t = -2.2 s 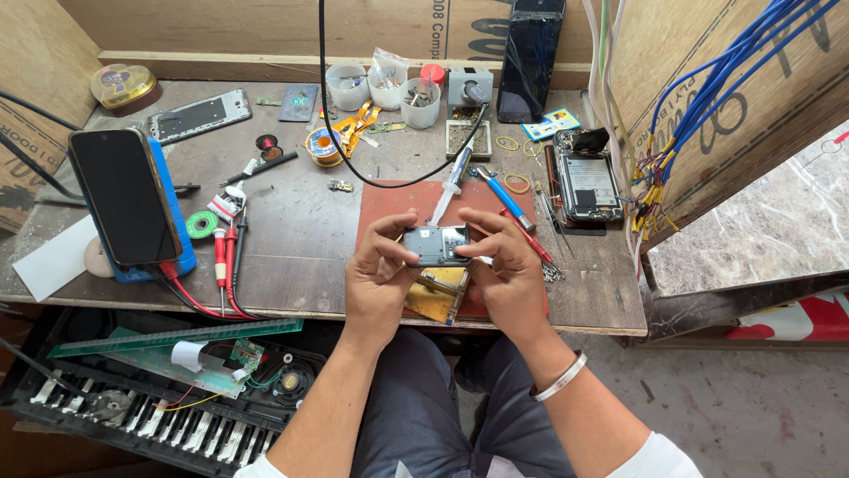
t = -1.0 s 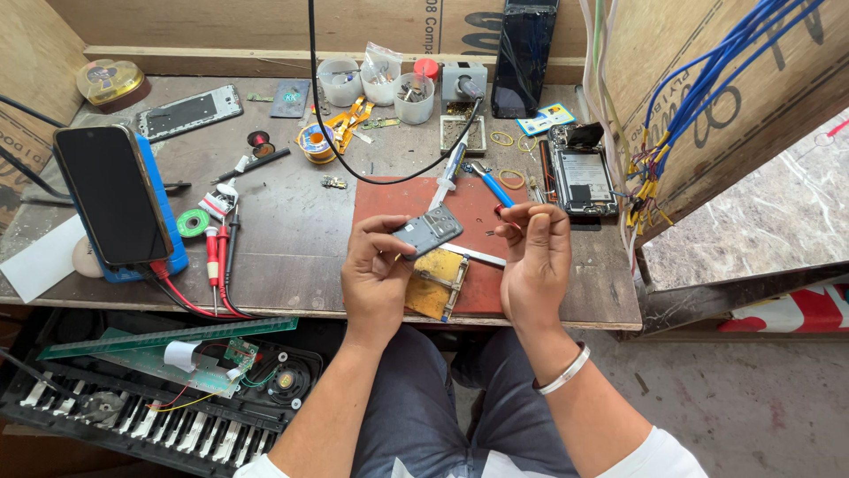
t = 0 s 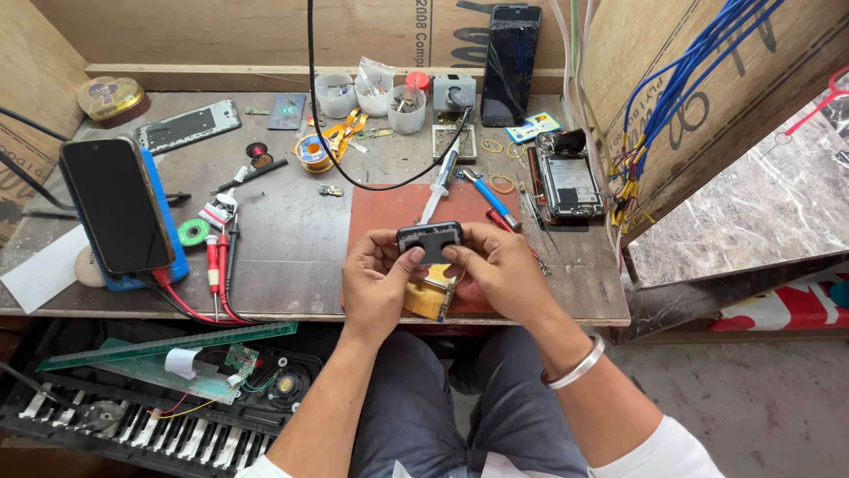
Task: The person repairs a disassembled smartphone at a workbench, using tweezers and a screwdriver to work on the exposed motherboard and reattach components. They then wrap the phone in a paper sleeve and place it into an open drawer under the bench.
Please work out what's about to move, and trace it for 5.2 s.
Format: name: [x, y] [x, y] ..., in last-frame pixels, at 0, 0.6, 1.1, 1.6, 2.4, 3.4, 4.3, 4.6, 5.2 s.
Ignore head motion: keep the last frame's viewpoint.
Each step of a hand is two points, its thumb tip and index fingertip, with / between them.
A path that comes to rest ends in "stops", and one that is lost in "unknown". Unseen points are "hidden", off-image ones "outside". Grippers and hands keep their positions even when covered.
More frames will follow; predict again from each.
small grey and black phone part: [428, 242] [441, 253] [475, 236] [479, 228] [471, 233] [483, 243] [533, 379] [511, 375] [519, 372]
wooden drawer with red front: hidden hidden [451, 329] [451, 329] [448, 340] [456, 364] [463, 382] stops
left hand: [419, 250]/[410, 241] [419, 258]/[414, 250] [403, 258]/[398, 248] [458, 348]/[437, 322] [450, 305]/[453, 313] [457, 455]/[457, 445] [449, 423]/[438, 415] [454, 419]/[445, 408] [451, 409]/[451, 383]
right hand: [451, 255]/[441, 240] [450, 258]/[441, 242] [483, 243]/[498, 219] [489, 230]/[504, 207] [477, 234]/[491, 211] [495, 247]/[511, 223] [540, 383]/[555, 368] [520, 381]/[526, 364] [526, 375]/[545, 356]

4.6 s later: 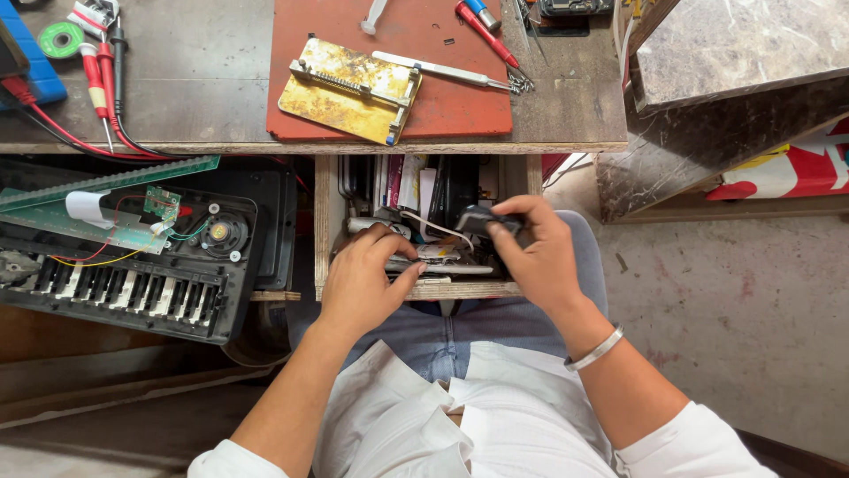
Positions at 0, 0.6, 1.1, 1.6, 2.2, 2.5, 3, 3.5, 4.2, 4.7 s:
small grey and black phone part: [486, 223] [493, 217] [481, 225] [485, 228] [488, 222] [503, 220] [492, 282] [508, 283] [570, 227] [482, 228]
white and purple VOLK paper sleeve: [427, 252] [427, 252] [418, 249] [426, 237] [422, 241] [414, 218] [421, 243] [422, 254] [460, 216] [409, 233]
left hand: [420, 266]/[410, 256] [416, 257]/[416, 230] [414, 257]/[412, 218] [404, 250]/[420, 238] [402, 237]/[403, 230] [375, 206]/[377, 209] [397, 228]/[399, 228] [387, 215]/[395, 210] [364, 221]/[348, 196] [454, 274]/[420, 182]
right hand: [494, 228]/[502, 210] [502, 221]/[523, 198] [492, 231]/[515, 208] [495, 233]/[516, 210] [500, 229]/[521, 206] [521, 224]/[531, 198] [479, 241]/[465, 218] [497, 234]/[480, 233] [560, 187]/[538, 186] [472, 183]/[452, 171]

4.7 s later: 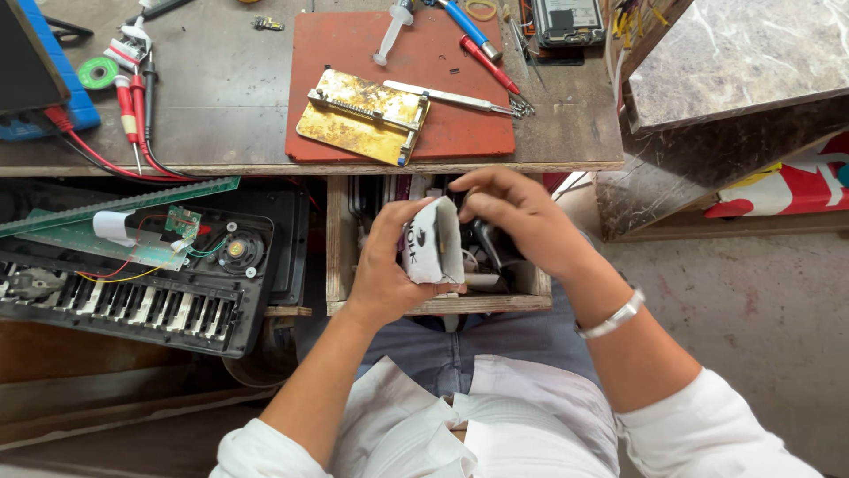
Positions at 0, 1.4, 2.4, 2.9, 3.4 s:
small grey and black phone part: [488, 244] [489, 267] [466, 257] [479, 271] [435, 266]
white and purple VOLK paper sleeve: [431, 242] [433, 255] [443, 255] [450, 259] [422, 256]
left hand: [463, 289]/[429, 201] [422, 276]/[449, 215] [468, 309]/[447, 204] [471, 319]/[456, 214] [428, 295]/[430, 210]
right hand: [479, 201]/[459, 190] [523, 275]/[494, 254] [494, 251]/[465, 239] [509, 266]/[473, 251] [454, 244]/[434, 229]

